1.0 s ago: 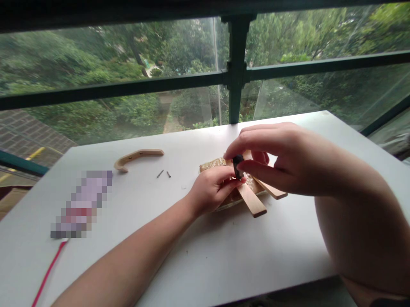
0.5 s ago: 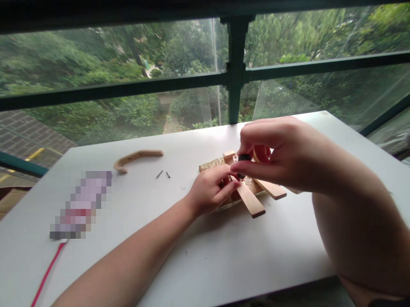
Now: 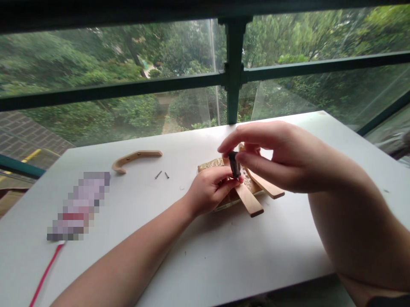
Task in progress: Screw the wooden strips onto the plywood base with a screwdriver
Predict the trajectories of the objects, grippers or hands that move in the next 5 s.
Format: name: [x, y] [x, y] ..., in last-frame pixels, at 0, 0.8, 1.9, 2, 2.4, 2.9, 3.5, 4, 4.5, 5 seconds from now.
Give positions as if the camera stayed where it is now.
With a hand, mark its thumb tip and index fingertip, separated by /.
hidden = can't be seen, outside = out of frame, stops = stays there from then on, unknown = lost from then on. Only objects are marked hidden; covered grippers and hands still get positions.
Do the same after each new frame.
short black screwdriver: [234, 165] [241, 165] [237, 168] [236, 169] [239, 168] [240, 161] [242, 157] [241, 168] [245, 161] [236, 167]
right hand: [240, 163]/[227, 161] [246, 161]/[239, 159] [249, 167]/[225, 168] [247, 163]/[226, 167] [244, 167]/[240, 164] [236, 165]/[259, 160] [228, 153]/[254, 163] [247, 165]/[231, 171] [232, 167]/[249, 166] [238, 176]/[225, 175]

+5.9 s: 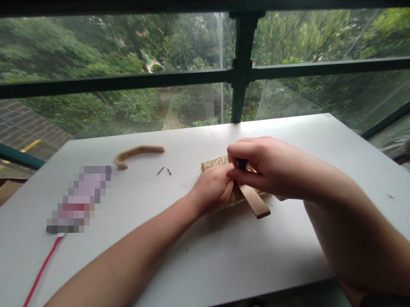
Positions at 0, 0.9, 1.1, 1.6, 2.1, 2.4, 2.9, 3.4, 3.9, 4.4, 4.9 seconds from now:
short black screwdriver: [242, 165] [241, 169] [243, 170] [244, 167] [245, 174] [246, 171] [247, 173] [244, 165] [245, 170] stops
left hand: [232, 178]/[239, 179] [236, 181]/[238, 184] [240, 181]/[239, 184] [236, 180]/[235, 187] [241, 180]/[246, 185] [242, 180]/[248, 184] [244, 180]/[249, 184] [245, 179]/[247, 180] [244, 179]/[248, 181] stops
right hand: [234, 172]/[248, 169] [242, 178]/[224, 170] [259, 174]/[242, 176] [243, 172]/[254, 165] [260, 175]/[242, 176] [257, 165]/[252, 172] [236, 163]/[264, 162] [234, 169]/[251, 162] [253, 169]/[272, 168] [231, 149]/[259, 150] [262, 161]/[261, 168]

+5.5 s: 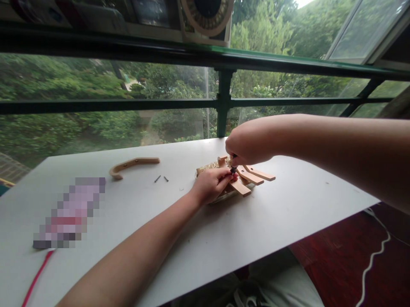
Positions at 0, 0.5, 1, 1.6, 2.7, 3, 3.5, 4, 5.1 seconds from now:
left hand: [233, 176]/[237, 178] [232, 176]/[234, 177] [234, 177]/[234, 179] [236, 178]/[237, 179] [223, 180]/[234, 177] [223, 178]/[232, 173] [235, 177]/[236, 180] [234, 177]/[237, 179] [231, 176]/[233, 179]
right hand: [234, 161]/[246, 158] [232, 157]/[240, 157] [241, 163]/[238, 164] [227, 163]/[243, 162] [241, 163]/[247, 163] [230, 161]/[246, 160] [241, 167]/[240, 167] [230, 165]/[241, 163] [233, 166]/[240, 163]

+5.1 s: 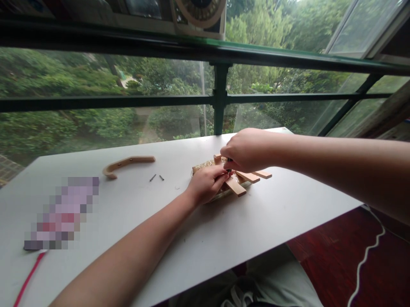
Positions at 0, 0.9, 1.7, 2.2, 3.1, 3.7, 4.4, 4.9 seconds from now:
right hand: [228, 165]/[236, 161] [233, 168]/[230, 163] [224, 174]/[223, 164] [231, 168]/[227, 166] [235, 169]/[225, 167] [224, 169]/[229, 161] [232, 169]/[235, 165] [229, 169]/[226, 161]

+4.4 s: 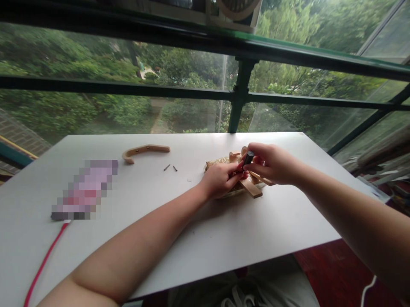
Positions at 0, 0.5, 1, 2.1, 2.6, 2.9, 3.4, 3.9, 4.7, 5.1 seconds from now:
short black screwdriver: [248, 159] [248, 159] [248, 160] [250, 158] [251, 158] [252, 158] [252, 157] [250, 161] [246, 147] [246, 148]
left hand: [243, 175]/[246, 175] [242, 174]/[244, 176] [244, 174]/[246, 175] [230, 174]/[232, 151] stops
right hand: [249, 168]/[252, 164] [247, 168]/[244, 159] [254, 160]/[239, 154] [253, 161]/[251, 157] [253, 162]/[256, 157] [251, 164]/[259, 157] [257, 163]/[246, 162] [255, 164]/[245, 162] [249, 151]/[243, 147] [248, 153]/[246, 148]

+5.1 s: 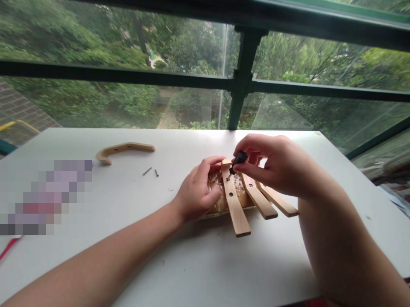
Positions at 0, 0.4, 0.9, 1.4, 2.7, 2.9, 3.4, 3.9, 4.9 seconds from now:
short black screwdriver: [238, 160] [238, 160] [235, 163] [235, 162] [236, 163] [237, 165] [234, 162] [236, 171] [235, 162]
right hand: [241, 167]/[238, 160] [233, 168]/[245, 164] [237, 175]/[227, 169] [243, 169]/[230, 164] [236, 172]/[232, 169] [231, 174]/[244, 169] [237, 173]/[224, 163] [234, 179]/[234, 174] [241, 170]/[230, 164]

